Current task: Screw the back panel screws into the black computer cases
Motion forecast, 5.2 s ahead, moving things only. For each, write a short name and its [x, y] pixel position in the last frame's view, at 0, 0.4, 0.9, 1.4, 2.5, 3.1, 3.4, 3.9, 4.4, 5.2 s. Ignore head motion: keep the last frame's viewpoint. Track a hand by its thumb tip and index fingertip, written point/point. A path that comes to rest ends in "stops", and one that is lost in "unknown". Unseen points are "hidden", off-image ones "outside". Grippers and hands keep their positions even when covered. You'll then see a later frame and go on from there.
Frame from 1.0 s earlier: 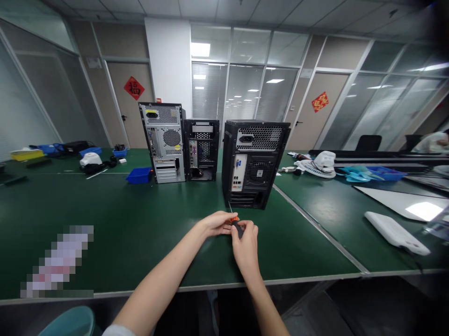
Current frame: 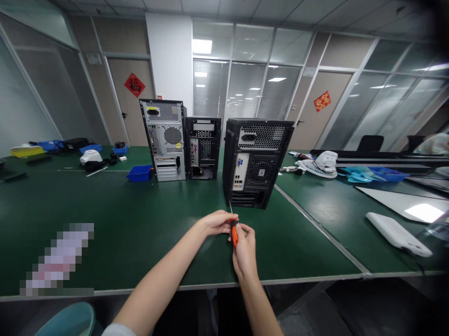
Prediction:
right hand: [238, 223]/[240, 225] [239, 225]/[241, 226] [239, 224]/[237, 225] [242, 228]/[242, 229] [235, 237]/[231, 231] [233, 233]/[230, 232] [233, 231]/[230, 230] [236, 231]/[229, 225] [236, 231]/[231, 224] [236, 229]/[236, 222]

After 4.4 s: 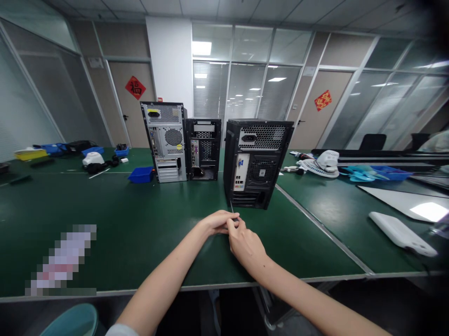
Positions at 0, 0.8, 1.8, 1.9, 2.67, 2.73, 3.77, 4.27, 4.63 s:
orange and black screwdriver: [234, 221] [237, 224] [242, 224] stops
right hand: [237, 231]/[232, 224] [237, 230]/[237, 222] [243, 226]/[247, 230] [244, 226]/[248, 231] [246, 225]/[250, 234] [246, 225]/[249, 234] [245, 224]/[249, 233] [249, 224]/[251, 233] [250, 224]/[252, 233]

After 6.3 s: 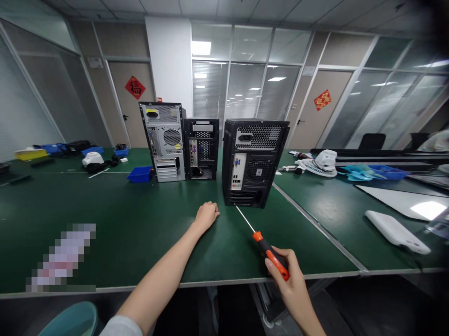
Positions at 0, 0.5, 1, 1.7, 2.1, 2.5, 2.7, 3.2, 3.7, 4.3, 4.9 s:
orange and black screwdriver: [261, 242] [265, 247] [266, 249] [265, 250] [269, 251] [297, 230] [320, 205] [310, 167] [306, 160] [299, 161] [296, 159]
small screw: hidden [228, 205] [232, 204] [233, 210] [233, 213] [257, 186] [304, 162] [313, 127] [334, 120] [328, 119] [321, 119]
left hand: [218, 214]/[217, 214] [228, 203]/[225, 202] [229, 204]/[229, 203] [234, 209]/[234, 208] [233, 214]/[235, 212] [230, 184]/[232, 181] [234, 167]/[237, 165] [262, 146]/[268, 131] [269, 162]/[279, 135] unknown
right hand: [268, 260]/[272, 252] [274, 267]/[275, 259] [275, 273]/[276, 261] [275, 275]/[274, 263] [277, 271]/[281, 261] [302, 246]/[306, 234] [321, 218]/[316, 214] [306, 175]/[302, 178] [296, 163]/[295, 165] [277, 164]/[288, 161] [276, 162]/[287, 158]

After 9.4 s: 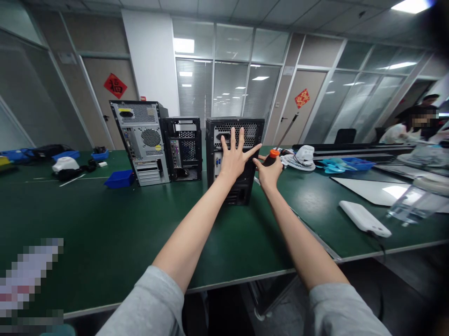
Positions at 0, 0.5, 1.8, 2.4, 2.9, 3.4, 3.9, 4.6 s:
orange and black screwdriver: [274, 155] [308, 136] [295, 149] [279, 138] [288, 136] stops
small screw: [297, 115] [290, 88] [261, 137] stops
right hand: [255, 159]/[263, 155] [301, 146]/[315, 135] [304, 156]/[304, 152] [276, 136]/[273, 133] [293, 118]/[291, 120] [315, 143]/[301, 134] [302, 137]/[301, 123] [300, 127]/[300, 114]

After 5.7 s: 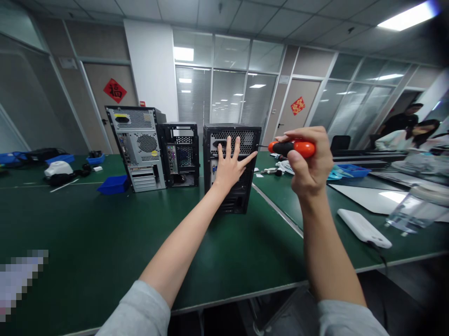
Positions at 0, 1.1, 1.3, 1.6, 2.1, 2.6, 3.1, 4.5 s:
orange and black screwdriver: hidden [276, 151] [276, 150] [279, 151] [280, 153] [281, 153] [291, 145] [288, 146]

